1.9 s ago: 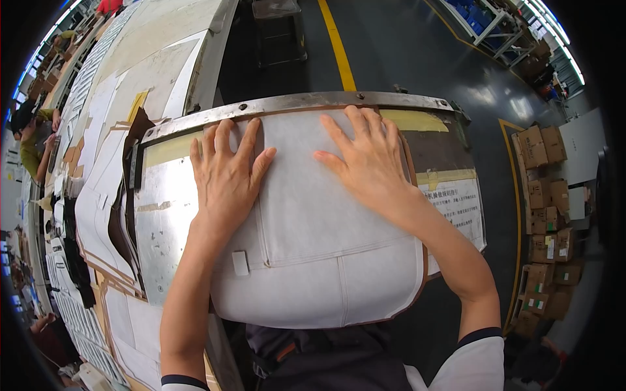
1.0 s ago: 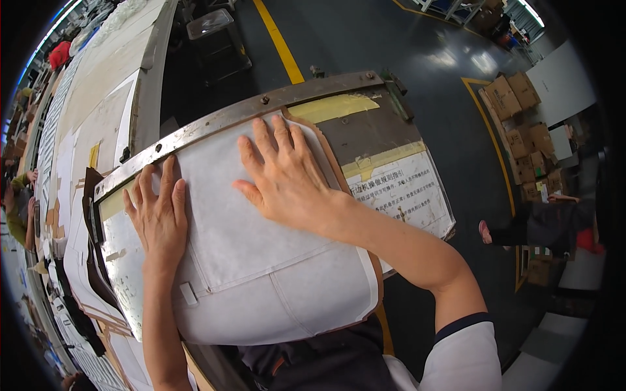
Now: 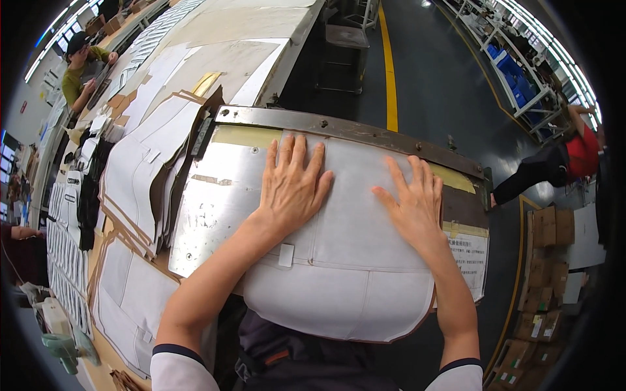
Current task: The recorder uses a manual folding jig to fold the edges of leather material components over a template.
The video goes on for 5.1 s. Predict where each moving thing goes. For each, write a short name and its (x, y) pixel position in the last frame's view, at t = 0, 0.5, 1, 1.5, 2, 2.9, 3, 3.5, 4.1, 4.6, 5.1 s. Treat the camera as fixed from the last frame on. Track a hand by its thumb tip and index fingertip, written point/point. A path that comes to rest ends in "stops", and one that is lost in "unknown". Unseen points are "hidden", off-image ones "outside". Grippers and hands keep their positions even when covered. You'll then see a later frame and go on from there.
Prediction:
white-backed brown leather panel: (344, 238) (344, 233) (346, 228) (344, 232) (344, 236) (314, 269) (310, 268) (311, 264) (327, 271) (331, 268) (336, 271)
left hand: (328, 175)/(319, 144) (331, 177)/(326, 145) (326, 177)/(323, 146) (326, 178)/(325, 148) (326, 177)/(324, 149) (281, 229)/(286, 206) (272, 219)/(278, 191) (272, 215)/(291, 184) (276, 223)/(317, 197) (297, 230)/(324, 203) (311, 237)/(339, 209)
right hand: (374, 191)/(392, 160) (376, 198)/(390, 164) (375, 199)/(391, 167) (379, 201)/(393, 171) (381, 198)/(395, 169) (328, 228)/(331, 203) (310, 211)/(303, 192) (325, 222)/(321, 203) (348, 225)/(346, 213) (365, 234)/(363, 222) (368, 237)/(368, 228)

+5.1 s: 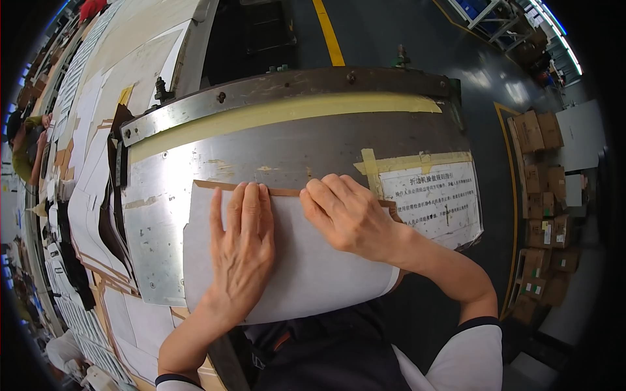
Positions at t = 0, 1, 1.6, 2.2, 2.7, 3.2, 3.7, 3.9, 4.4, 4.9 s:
white-backed brown leather panel: (291, 254) (296, 259) (299, 260) (292, 261) (298, 260) (291, 269) (338, 204) (330, 200) (327, 201) (328, 195)
left hand: (254, 225)/(269, 184) (281, 224)/(297, 187) (283, 227)/(305, 192) (242, 222)/(256, 191) (241, 212)/(250, 180) (234, 206)/(227, 187) (246, 278)/(234, 269) (243, 283)/(234, 274) (225, 262)/(206, 241) (225, 254)/(208, 228)
right hand: (317, 203)/(311, 195) (323, 200)/(322, 197) (354, 213)/(335, 196) (347, 217)/(330, 194) (399, 227)/(389, 205) (377, 290)/(381, 293) (263, 112)/(255, 102) (242, 224)/(226, 218) (242, 226)/(224, 220) (239, 226)/(212, 211)

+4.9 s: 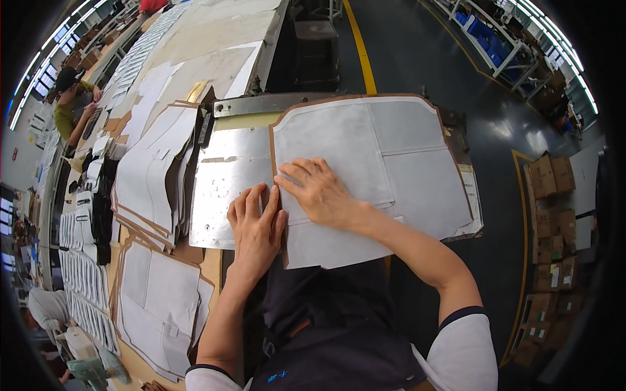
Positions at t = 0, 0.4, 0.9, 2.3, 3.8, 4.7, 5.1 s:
white-backed brown leather panel: (369, 179) (366, 180) (361, 180) (359, 185) (138, 176) (153, 318) (157, 317)
left hand: (282, 214)/(275, 189) (287, 223)/(287, 199) (277, 264)/(277, 265) (287, 257)/(294, 262) (126, 251)/(136, 244) (196, 311)/(196, 301) (183, 368)/(192, 361)
right hand: (298, 195)/(281, 178) (298, 198)/(281, 180) (307, 198)/(286, 188) (307, 237)/(282, 223) (186, 71)/(192, 63) (177, 285)/(167, 283) (203, 310)/(187, 310)

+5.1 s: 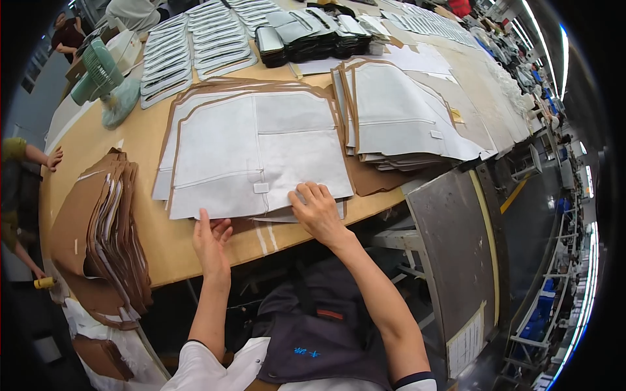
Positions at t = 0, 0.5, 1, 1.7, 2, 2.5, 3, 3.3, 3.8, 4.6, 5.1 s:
white-backed brown leather panel: (259, 154) (278, 129) (449, 217) (484, 268) (517, 283) (554, 250) (527, 305) (486, 301) (467, 292) (469, 285) (466, 285)
white-backed brown leather panel: (164, 176) (164, 176) (321, 237) (444, 263) (501, 271) (416, 126) (251, 145) (304, 139) stops
left hand: (200, 209)/(215, 215) (283, 214)/(298, 219) (319, 176)/(334, 167) (407, 226)/(425, 231) (477, 209)/(493, 224) (325, 28)/(370, 31) (169, 157)/(171, 147) (310, 133)/(312, 113) (475, 264)/(485, 253) (482, 257)/(493, 246) (482, 253)/(493, 248)
right hand: (296, 208)/(291, 192) (320, 161)/(319, 153) (511, 228)/(511, 223) (417, 296)/(436, 287) (473, 291)/(498, 281) unknown

